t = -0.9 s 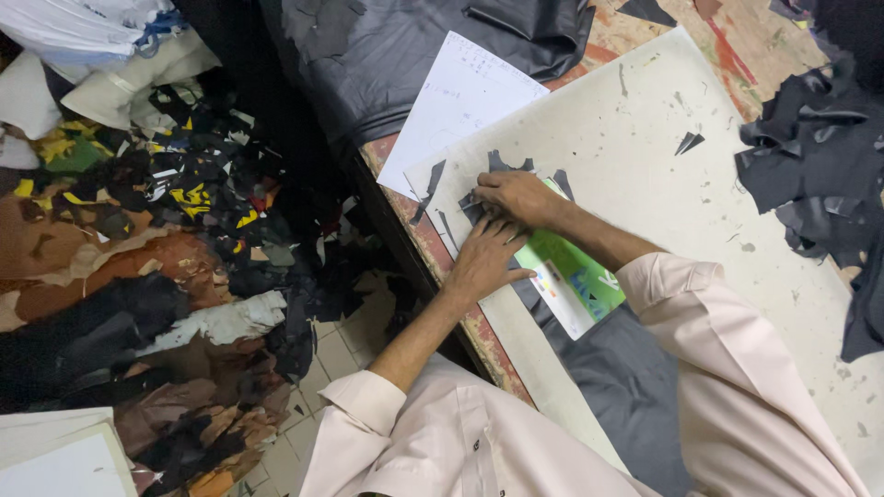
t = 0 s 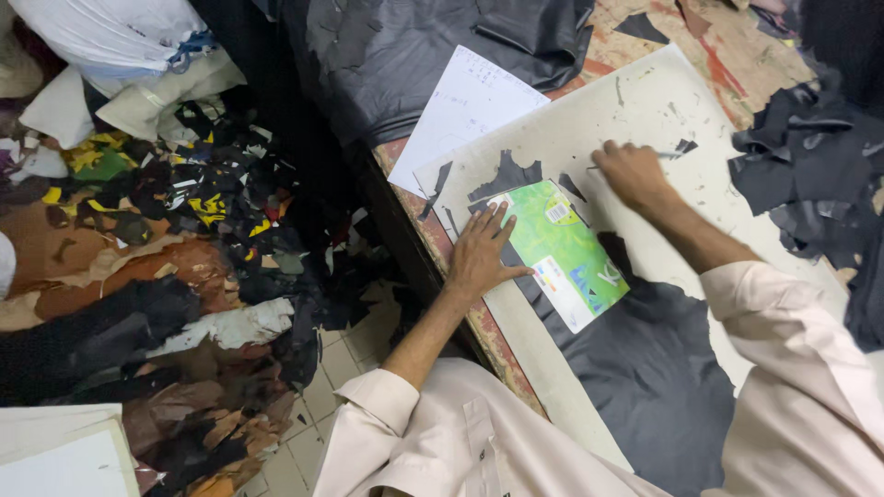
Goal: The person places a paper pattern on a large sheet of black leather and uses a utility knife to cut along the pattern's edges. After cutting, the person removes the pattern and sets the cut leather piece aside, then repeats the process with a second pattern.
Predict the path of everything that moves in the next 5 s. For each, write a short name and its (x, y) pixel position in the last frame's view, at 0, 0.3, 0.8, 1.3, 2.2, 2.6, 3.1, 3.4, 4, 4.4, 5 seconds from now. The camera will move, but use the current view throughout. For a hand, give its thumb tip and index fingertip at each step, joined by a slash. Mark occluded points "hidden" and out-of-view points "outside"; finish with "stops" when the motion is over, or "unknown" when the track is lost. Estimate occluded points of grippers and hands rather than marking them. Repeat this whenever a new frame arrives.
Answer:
green and white paper pattern: (555, 253) (556, 255) (553, 256) (661, 361) (629, 388) (637, 385) (623, 391) (616, 402) stops
teal utility knife: (652, 156) (595, 154) (682, 475) outside (698, 456) (694, 441) (670, 453) (662, 466) (662, 457) (664, 457) (669, 462)
small black leather offcut: (507, 175) (578, 129) (623, 116) (623, 116) (623, 116) (623, 116) hidden hidden hidden hidden hidden
left hand: (536, 276)/(512, 215) (532, 267)/(512, 211) (516, 238)/(511, 182) (673, 326)/(691, 325) (571, 254)/(587, 213) (603, 370)/(613, 345) (566, 357)/(591, 336) (538, 355)/(551, 350) (535, 354)/(547, 353) (540, 358)/(550, 355) (546, 360)/(554, 358)
right hand: (594, 166)/(587, 159) (594, 172)/(594, 161) (668, 471)/(678, 461) outside/(670, 491) (673, 451)/(702, 433) (671, 437)/(699, 417) (653, 451)/(683, 427) (645, 466)/(676, 438) (641, 462)/(690, 438) (643, 461)/(691, 435) (648, 465)/(694, 438)

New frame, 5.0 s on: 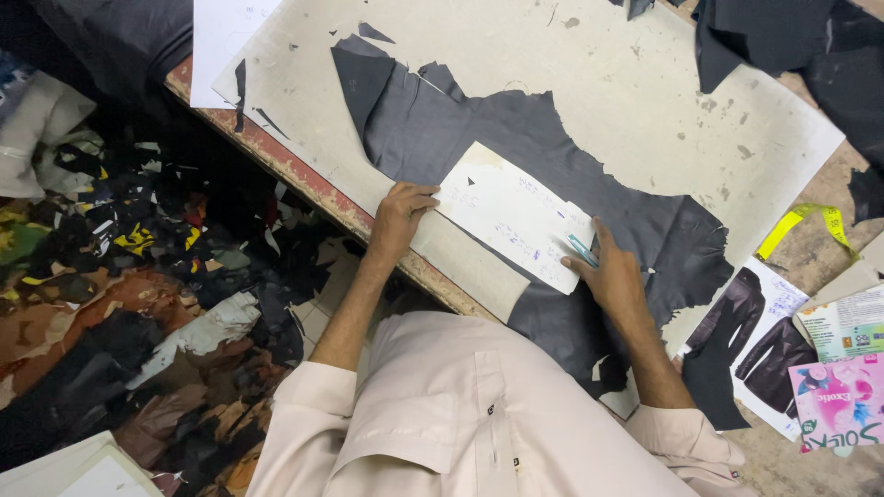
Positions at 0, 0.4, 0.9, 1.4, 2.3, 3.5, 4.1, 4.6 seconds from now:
green and white paper pattern: (512, 215) (517, 211) (544, 201) (529, 219) (516, 217) (516, 202) stops
teal utility knife: (581, 251) (543, 242) (466, 210) (579, 290) (581, 285) (586, 278) (584, 275) (579, 277)
left hand: (431, 207)/(437, 201) (454, 191)/(478, 178) (512, 181)/(513, 172) (486, 181)/(519, 175) (450, 211)/(456, 181) (437, 184)/(454, 161) stops
right hand: (562, 261)/(599, 220) (574, 262)/(550, 230) (471, 224)/(454, 205) (590, 308)/(569, 284) (556, 294)/(589, 267) (569, 283)/(593, 256) stops

